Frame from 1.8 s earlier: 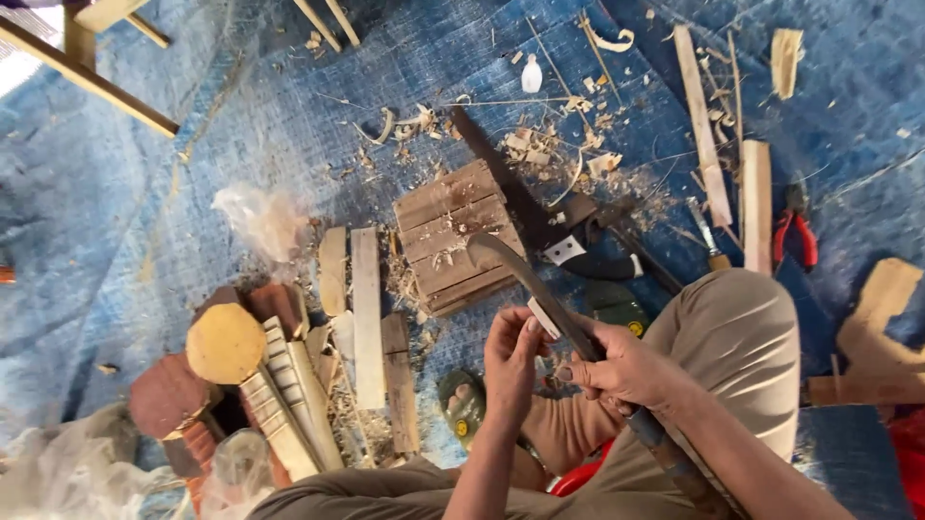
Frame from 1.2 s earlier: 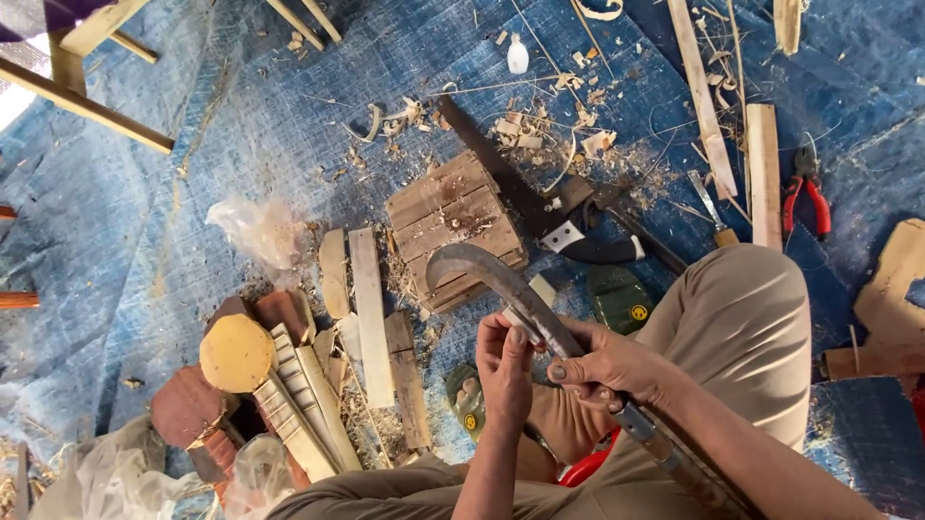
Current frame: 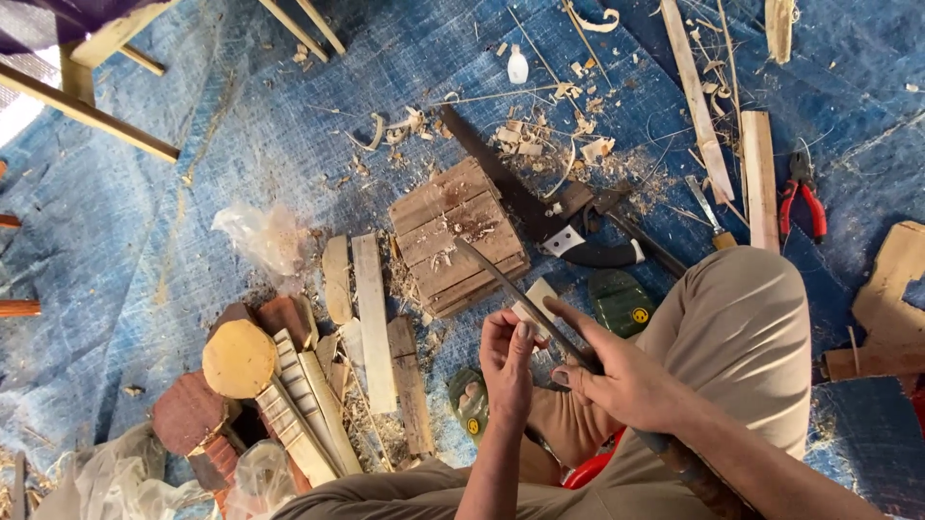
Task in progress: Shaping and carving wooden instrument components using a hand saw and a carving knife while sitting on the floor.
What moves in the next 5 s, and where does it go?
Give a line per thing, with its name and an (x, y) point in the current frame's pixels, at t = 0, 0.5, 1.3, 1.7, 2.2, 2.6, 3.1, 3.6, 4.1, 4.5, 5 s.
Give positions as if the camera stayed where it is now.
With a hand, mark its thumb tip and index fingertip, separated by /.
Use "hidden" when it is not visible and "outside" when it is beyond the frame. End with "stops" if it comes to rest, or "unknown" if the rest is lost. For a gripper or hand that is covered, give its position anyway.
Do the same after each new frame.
long-handled curved carving knife: (569, 348) (567, 339) (568, 339) (570, 338) (563, 267) (531, 202) (512, 200) (504, 226) (509, 236) (510, 240) (506, 246)
flat pale wooden piece: (535, 303) (536, 304) (536, 303) (535, 299) (530, 250) (490, 178) (479, 183) (486, 205) stops
left hand: (525, 329)/(522, 322) (525, 329)/(523, 322) (525, 323)/(523, 320) (525, 322)/(523, 319) (527, 253)/(522, 232) (490, 179)/(479, 164) (473, 184)/(465, 171) (468, 210)/(461, 201) (467, 213)/(459, 206) (466, 216)/(463, 209) (462, 217)/(463, 213)
right hand: (567, 372)/(548, 300) (564, 373)/(543, 312) (560, 365)/(550, 306) (556, 360)/(546, 304) (553, 300)/(547, 283) (513, 220)/(506, 204) (498, 219)/(495, 207) (503, 240)/(498, 247) (505, 243)/(499, 257) (512, 255)/(509, 256) (508, 253)/(502, 259)

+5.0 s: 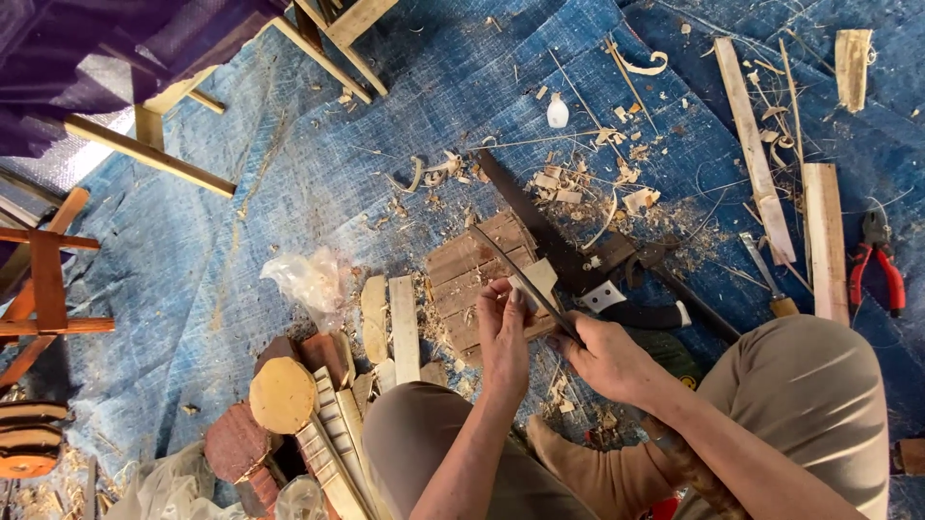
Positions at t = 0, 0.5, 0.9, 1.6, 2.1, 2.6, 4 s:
right hand: (559, 329)/(552, 331) (560, 331)/(551, 327) (561, 339)/(555, 329) (563, 338)/(560, 345) (564, 346)/(560, 350) (565, 344)/(564, 352) (571, 327)/(568, 330)

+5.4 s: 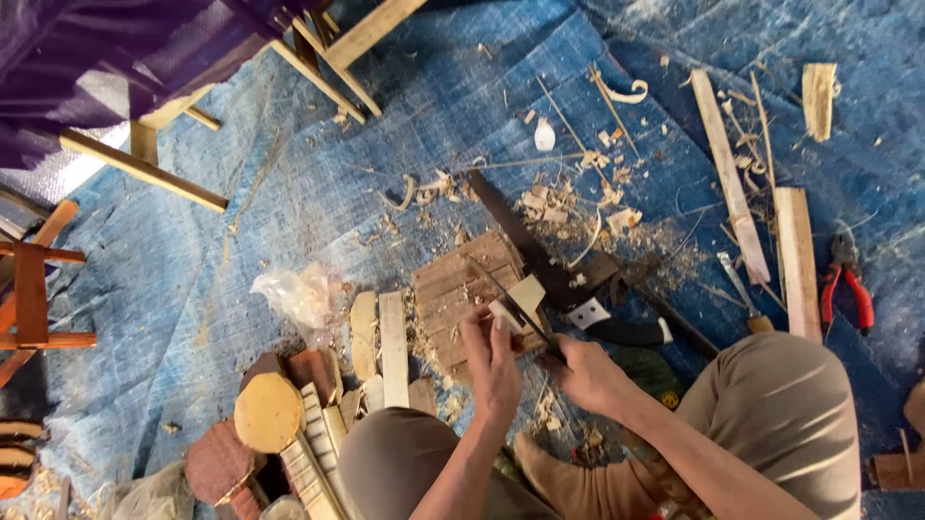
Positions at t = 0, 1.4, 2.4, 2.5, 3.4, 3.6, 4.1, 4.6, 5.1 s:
right hand: (545, 361)/(547, 370) (546, 349)/(542, 343) (546, 355)/(543, 363) (546, 353)/(544, 360) (542, 350)/(549, 369) (550, 357)/(564, 372) (548, 358)/(552, 346) (551, 359)/(547, 335) (548, 357)/(547, 354)

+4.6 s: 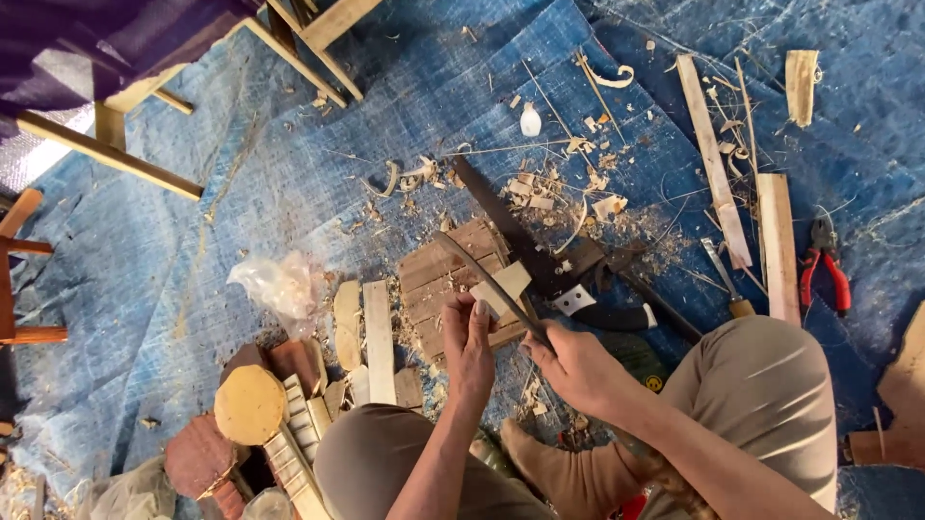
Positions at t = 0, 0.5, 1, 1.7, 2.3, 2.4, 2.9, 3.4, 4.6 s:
long-handled curved carving knife: (532, 328) (532, 327) (536, 325) (534, 322) (544, 324) (538, 322) (528, 335) (549, 310) (608, 291)
flat pale wooden piece: (500, 289) (499, 287) (503, 292) (503, 289) (506, 290) (504, 289) (504, 291) (507, 275) (495, 315)
left hand: (475, 302)/(482, 300) (474, 303)/(479, 299) (479, 305)/(483, 297) (479, 304)/(481, 298) (481, 305)/(485, 297) (482, 304)/(487, 295) (485, 306)/(486, 297) (489, 301)/(487, 287) (442, 324)/(417, 296)
right hand: (536, 348)/(532, 323) (533, 346)/(532, 343) (543, 342)/(537, 332) (535, 345)/(534, 327) (544, 339)/(544, 324) (543, 340)/(539, 327) (537, 356)/(532, 346) (548, 339)/(546, 338) (554, 374)/(573, 308)

